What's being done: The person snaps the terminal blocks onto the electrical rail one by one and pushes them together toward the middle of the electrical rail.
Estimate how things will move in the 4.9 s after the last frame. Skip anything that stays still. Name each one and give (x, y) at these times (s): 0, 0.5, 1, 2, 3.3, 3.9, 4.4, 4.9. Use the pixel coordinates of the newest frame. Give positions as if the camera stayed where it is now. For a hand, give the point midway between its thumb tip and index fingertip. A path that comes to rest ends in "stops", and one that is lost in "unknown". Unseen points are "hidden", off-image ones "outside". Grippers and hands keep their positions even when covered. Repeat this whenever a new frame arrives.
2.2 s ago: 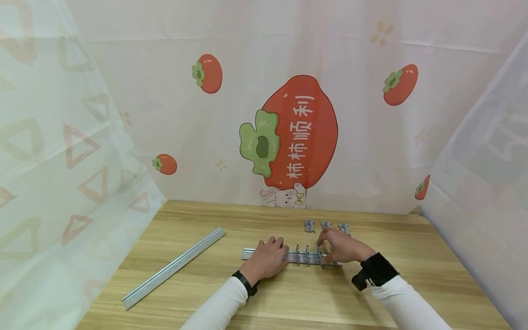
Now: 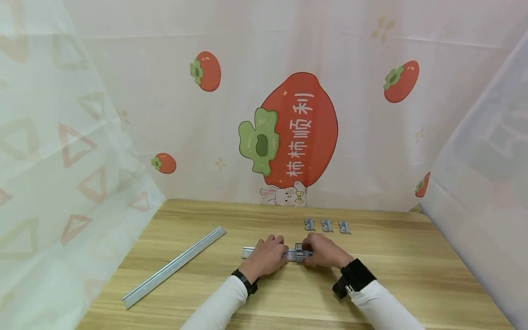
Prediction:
silver metal DIN rail: (293, 256) (293, 256) (293, 256) (293, 256) (293, 255) (292, 252) (291, 242) (291, 242)
gray terminal block: (296, 253) (291, 252) (290, 253) (291, 253) (290, 253) (290, 250) (289, 240) (289, 238)
gray terminal block: (299, 253) (293, 252) (293, 253) (293, 253) (292, 253) (292, 250) (291, 240) (291, 238)
gray terminal block: (301, 253) (295, 252) (295, 253) (295, 253) (295, 253) (294, 250) (293, 240) (293, 239)
left hand: (284, 259) (284, 259) (284, 259) (287, 252) (266, 258) (252, 252) (251, 244) (230, 236)
right hand: (299, 259) (292, 259) (291, 260) (291, 254) (310, 259) (323, 257) (322, 247) (326, 245)

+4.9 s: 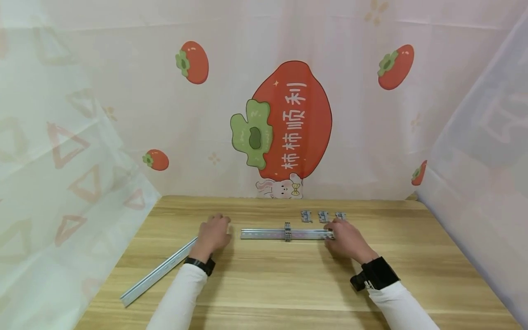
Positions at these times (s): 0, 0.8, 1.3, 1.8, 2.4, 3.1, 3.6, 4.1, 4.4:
silver metal DIN rail: (174, 262) (174, 260) (178, 258) (243, 258) (287, 261) stops
left hand: (226, 230) (185, 251) (191, 251) (251, 261) (294, 267) (294, 263) (281, 265) stops
right hand: (322, 236) (330, 240) (333, 238) (333, 234) (336, 226) (334, 220) (336, 222) (338, 224) (340, 227)

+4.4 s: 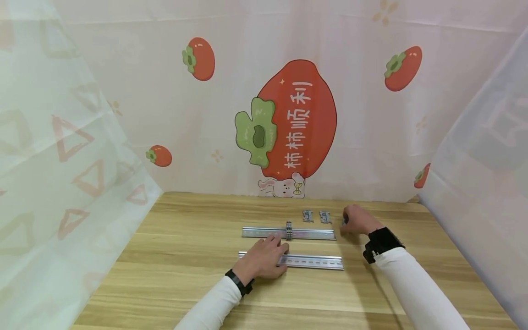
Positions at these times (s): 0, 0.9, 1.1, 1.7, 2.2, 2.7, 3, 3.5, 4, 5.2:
gray terminal block: (345, 217) (321, 232) (308, 237) (290, 246) (290, 254) (288, 256) stops
right hand: (341, 227) (316, 231) (304, 237) (288, 250) (287, 255) (285, 257) (284, 257) (284, 259) (297, 237) (302, 221)

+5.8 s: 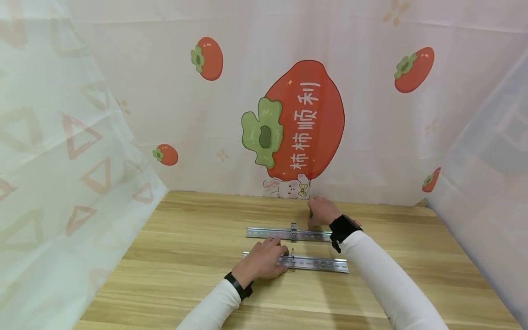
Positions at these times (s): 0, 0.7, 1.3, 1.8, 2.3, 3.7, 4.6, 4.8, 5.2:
gray terminal block: (311, 214) (315, 219) (302, 252) (300, 255) (300, 258) stops
right hand: (308, 220) (309, 221) (299, 255) (296, 254) (296, 259) (305, 251) (326, 221) stops

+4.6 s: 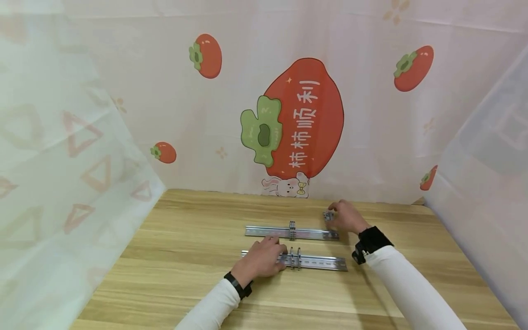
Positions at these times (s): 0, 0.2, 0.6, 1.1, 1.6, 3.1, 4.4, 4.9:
gray terminal block: (329, 216) (329, 217) (328, 216) (328, 215) (328, 215) (318, 234) (312, 258) (312, 260)
right hand: (324, 219) (325, 218) (325, 216) (322, 216) (323, 219) (313, 234) (307, 257) (307, 258)

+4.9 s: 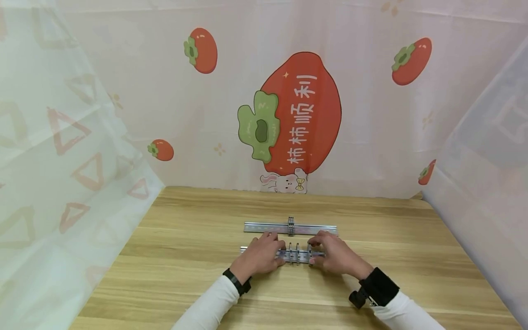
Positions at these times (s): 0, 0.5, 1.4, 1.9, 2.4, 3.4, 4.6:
gray terminal block: (310, 255) (310, 255) (311, 255) (310, 255) (310, 255) (299, 254) (296, 254)
right hand: (305, 254) (305, 255) (307, 256) (309, 259) (308, 259) (296, 259) (292, 259)

